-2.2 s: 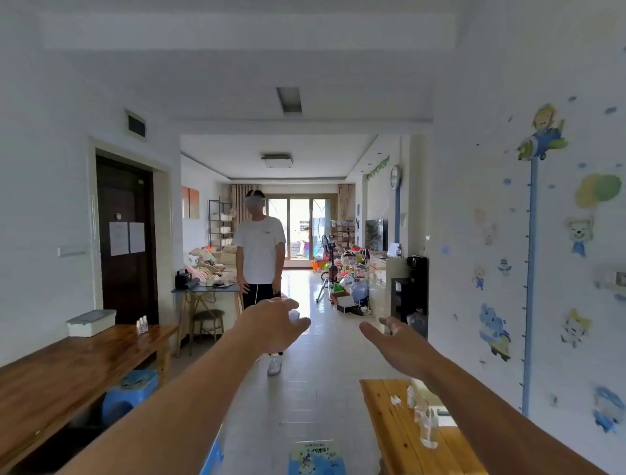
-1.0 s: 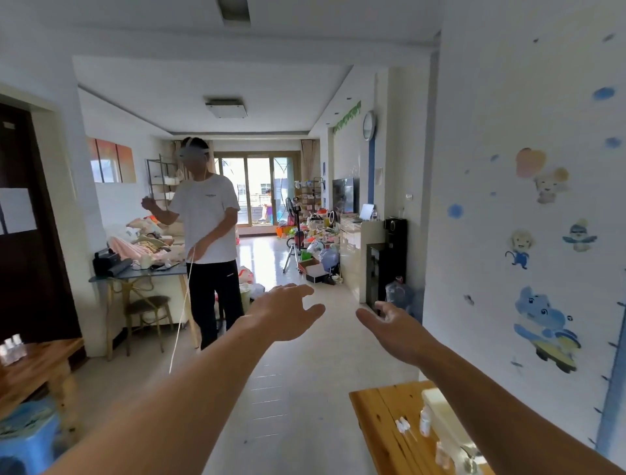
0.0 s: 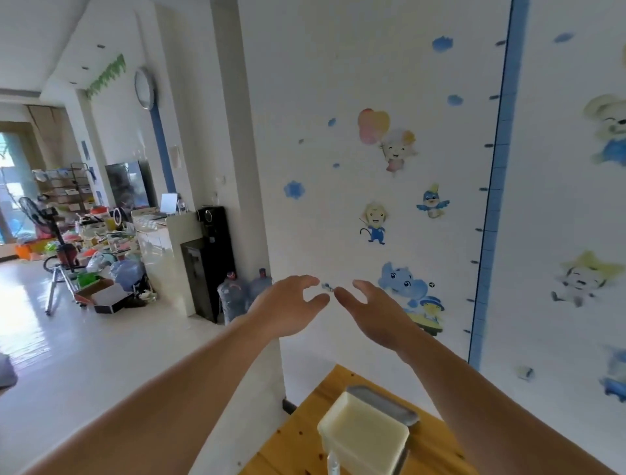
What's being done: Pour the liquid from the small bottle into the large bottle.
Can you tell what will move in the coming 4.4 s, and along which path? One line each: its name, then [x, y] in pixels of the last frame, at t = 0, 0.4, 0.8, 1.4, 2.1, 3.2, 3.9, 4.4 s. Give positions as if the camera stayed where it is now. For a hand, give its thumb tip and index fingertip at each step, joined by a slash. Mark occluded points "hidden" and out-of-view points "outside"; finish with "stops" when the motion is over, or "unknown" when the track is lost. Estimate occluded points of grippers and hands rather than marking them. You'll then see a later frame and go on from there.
left hand: [328, 289]/[319, 274] [361, 266]/[354, 258] [362, 270]/[364, 266] [355, 333]/[363, 326] [359, 408]/[372, 401] outside/[356, 462] outside outside
right hand: [336, 284]/[349, 276] [370, 267]/[381, 265] [381, 277]/[393, 273] [375, 333]/[390, 326] [368, 409]/[379, 396] outside outside outside

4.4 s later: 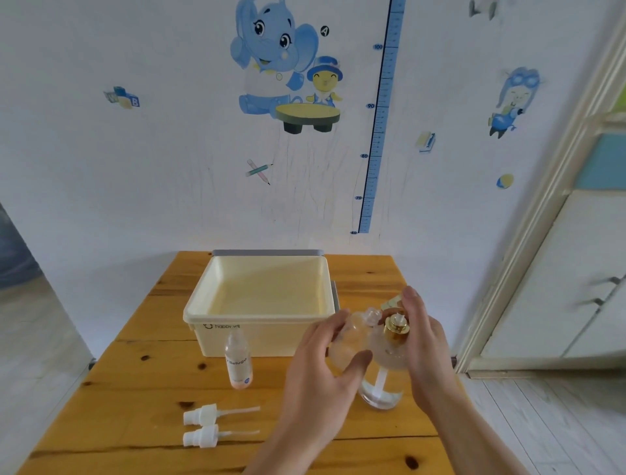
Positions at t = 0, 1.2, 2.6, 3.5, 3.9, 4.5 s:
small clear plastic bottle: [352, 339] [348, 326] [346, 332] stops
left hand: [373, 350]/[355, 307] [352, 339]/[344, 300] [350, 353]/[342, 310] [348, 355]/[338, 311] stops
right hand: [401, 284]/[372, 318] [393, 292]/[377, 322] [394, 293]/[386, 327] [395, 305]/[395, 332] [394, 296]/[395, 333] [398, 291]/[378, 323]

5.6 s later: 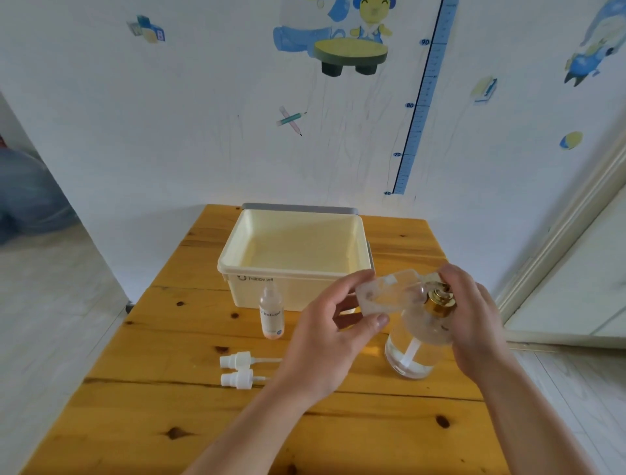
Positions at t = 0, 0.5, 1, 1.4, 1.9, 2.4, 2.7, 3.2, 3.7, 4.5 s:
right hand: [438, 270]/[418, 274] [441, 265]/[429, 302] [444, 261]/[422, 301] [444, 259]/[416, 297] [444, 255]/[415, 292] [442, 268]/[432, 302] [442, 262]/[418, 294] [448, 257]/[412, 280] [453, 256]/[427, 278] [443, 259]/[419, 277]

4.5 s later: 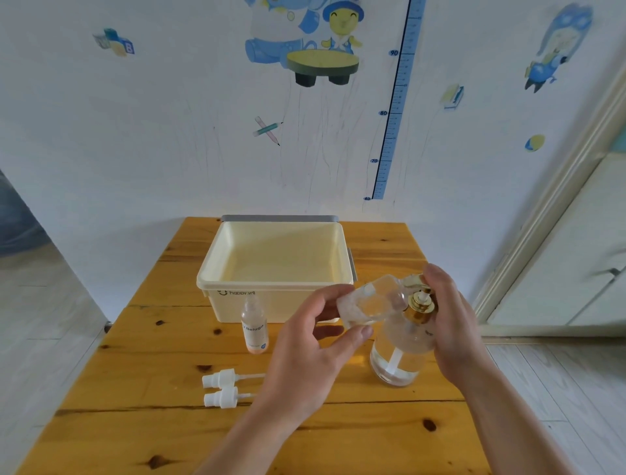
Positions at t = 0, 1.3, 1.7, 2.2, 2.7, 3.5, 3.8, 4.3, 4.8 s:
right hand: [419, 264]/[398, 283] [418, 270]/[412, 299] [418, 270]/[414, 300] [420, 273]/[416, 300] [419, 262]/[399, 287] [420, 269]/[412, 302] [419, 274]/[418, 303] [418, 267]/[412, 296] [421, 264]/[402, 286]

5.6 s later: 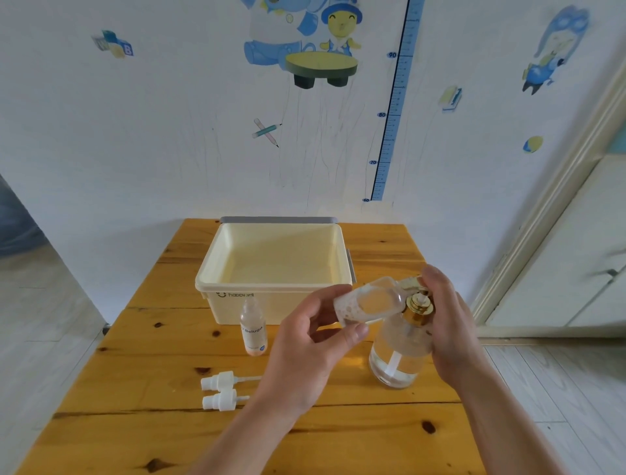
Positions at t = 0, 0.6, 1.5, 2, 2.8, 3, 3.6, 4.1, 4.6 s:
right hand: [419, 268]/[400, 297] [418, 273]/[409, 299] [417, 274]/[417, 297] [417, 269]/[408, 293] [416, 270]/[408, 292] [419, 273]/[403, 295] [416, 273]/[410, 302] [422, 268]/[397, 283] [421, 265]/[395, 275]

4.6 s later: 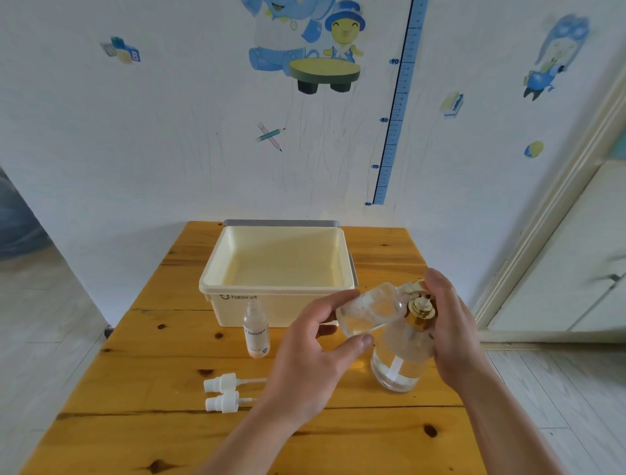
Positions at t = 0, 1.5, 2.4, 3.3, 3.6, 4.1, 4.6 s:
right hand: [423, 268]/[397, 279] [427, 275]/[397, 282] [425, 275]/[395, 276] [431, 271]/[387, 284] [420, 285]/[402, 311] [423, 276]/[395, 287] [431, 277]/[391, 282]

